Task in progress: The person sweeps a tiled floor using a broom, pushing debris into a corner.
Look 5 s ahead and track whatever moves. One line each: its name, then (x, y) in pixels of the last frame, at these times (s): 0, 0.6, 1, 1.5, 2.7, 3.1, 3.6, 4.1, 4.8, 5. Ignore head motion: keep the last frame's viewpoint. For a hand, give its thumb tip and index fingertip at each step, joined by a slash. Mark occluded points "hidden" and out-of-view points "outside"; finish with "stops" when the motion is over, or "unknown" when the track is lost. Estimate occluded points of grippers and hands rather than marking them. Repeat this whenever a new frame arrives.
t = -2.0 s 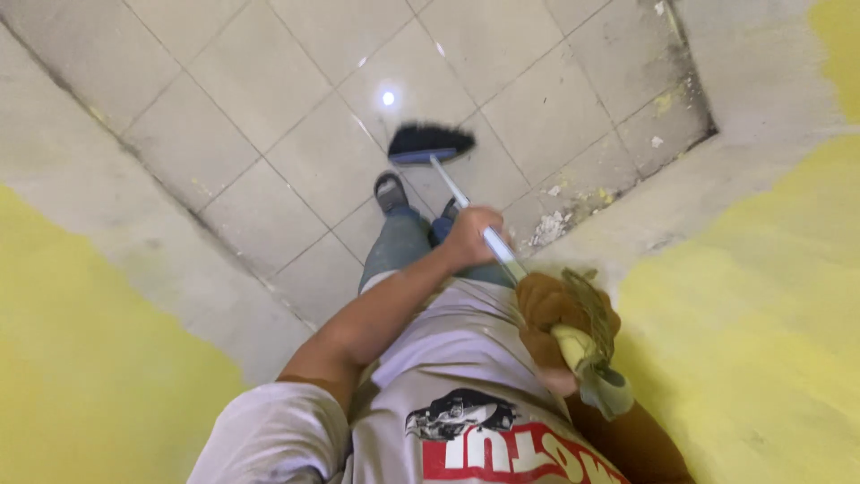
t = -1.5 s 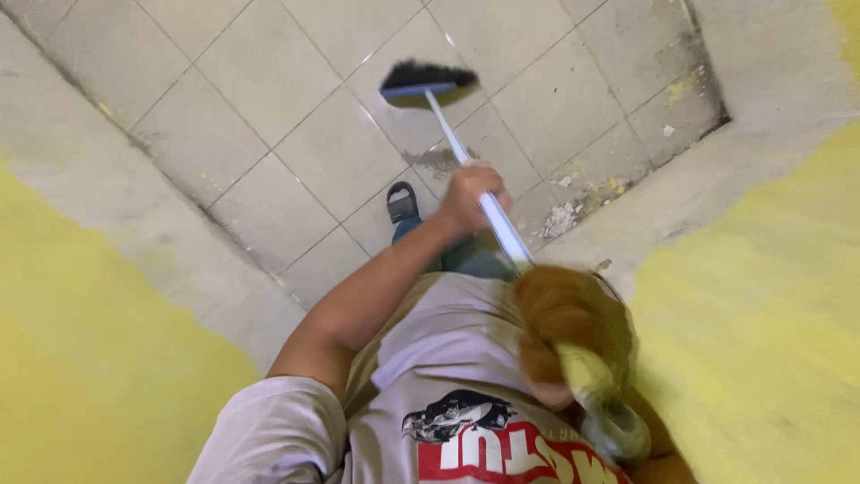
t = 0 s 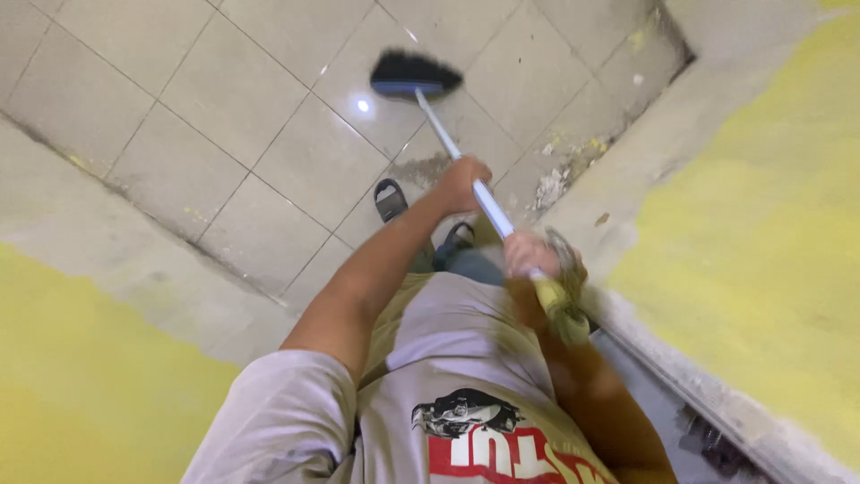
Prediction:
broom with black bristles and light blue handle: (450, 148) (501, 272) (437, 220) (450, 329) (499, 348) (460, 312) (464, 420) (483, 370) (506, 448) (493, 443)
left hand: (490, 195)/(476, 190) (529, 290)/(509, 290) (460, 237)/(449, 238) (488, 345)/(474, 345) (529, 363)/(514, 360) (485, 311)/(474, 312) (502, 420)/(489, 421) (506, 365)/(495, 361) (532, 446)/(522, 444) (520, 430)/(511, 428)
right hand: (496, 299)/(513, 301) (588, 435)/(609, 443) (483, 363)/(493, 366) (495, 470)/(504, 474) outside (498, 455)/(505, 452) outside outside outside outside

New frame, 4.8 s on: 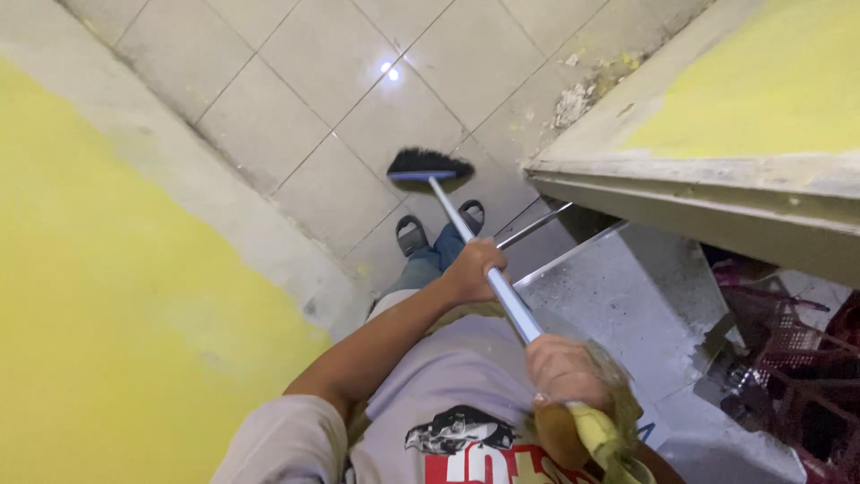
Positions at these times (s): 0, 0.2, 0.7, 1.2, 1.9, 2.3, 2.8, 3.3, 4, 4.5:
broom with black bristles and light blue handle: (465, 233) (448, 217) (432, 193) (446, 226) (441, 245) (427, 280) (424, 229) (453, 351) (458, 309) (466, 420)
left hand: (505, 278)/(492, 274) (492, 256)/(481, 253) (465, 230)/(458, 227) (486, 258)/(473, 253) (474, 269)/(463, 267) (480, 309)/(462, 303) (463, 242)/(450, 243) (499, 362)/(483, 363) (495, 310)/(481, 309) (514, 406)/(497, 408)
right hand: (521, 392)/(537, 392) (490, 386)/(507, 388) (436, 342)/(447, 335) (483, 380)/(492, 385) (466, 371)/(475, 368) (482, 437)/(488, 443) (448, 364)/(451, 367) outside (511, 456)/(519, 462) outside

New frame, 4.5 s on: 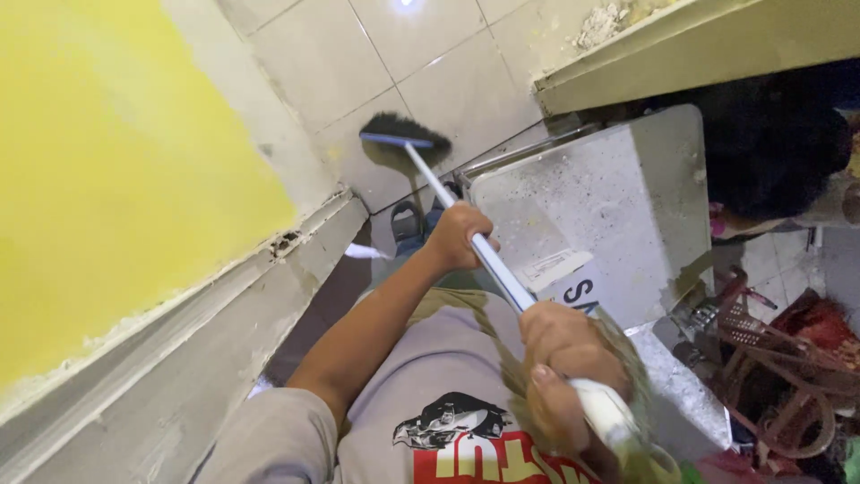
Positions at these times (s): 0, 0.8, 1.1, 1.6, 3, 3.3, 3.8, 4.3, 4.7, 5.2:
broom with black bristles and light blue handle: (446, 199) (431, 297) (449, 355) (407, 294) (433, 349) (441, 368) (413, 323) (409, 410) (381, 354) (459, 454)
left hand: (494, 244)/(474, 242) (471, 305)/(457, 304) (484, 346)/(471, 345) (447, 290)/(436, 289) (462, 353)/(451, 348) (473, 367)/(460, 367) (453, 321)/(444, 319) (473, 411)/(457, 408) (433, 330)/(422, 331) (494, 420)/(481, 420)
right hand: (535, 374)/(549, 377) (475, 468)/(488, 475) outside (423, 455)/(432, 457) outside outside outside outside outside outside

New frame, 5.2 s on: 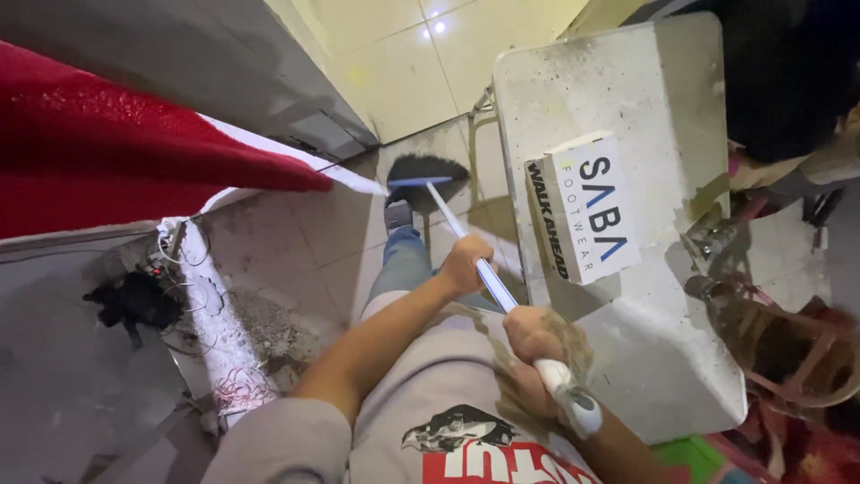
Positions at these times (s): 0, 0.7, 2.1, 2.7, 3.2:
broom with black bristles and light blue handle: (460, 231) (466, 244) (467, 282) (400, 272) (401, 374)
left hand: (494, 263)/(480, 260) (495, 282)/(483, 278) (502, 317)/(487, 316) (442, 291)/(429, 291) (461, 385)/(447, 384)
right hand: (511, 354)/(525, 352) (500, 391)/(522, 396) (531, 437)/(552, 439) (419, 422)/(434, 417) outside

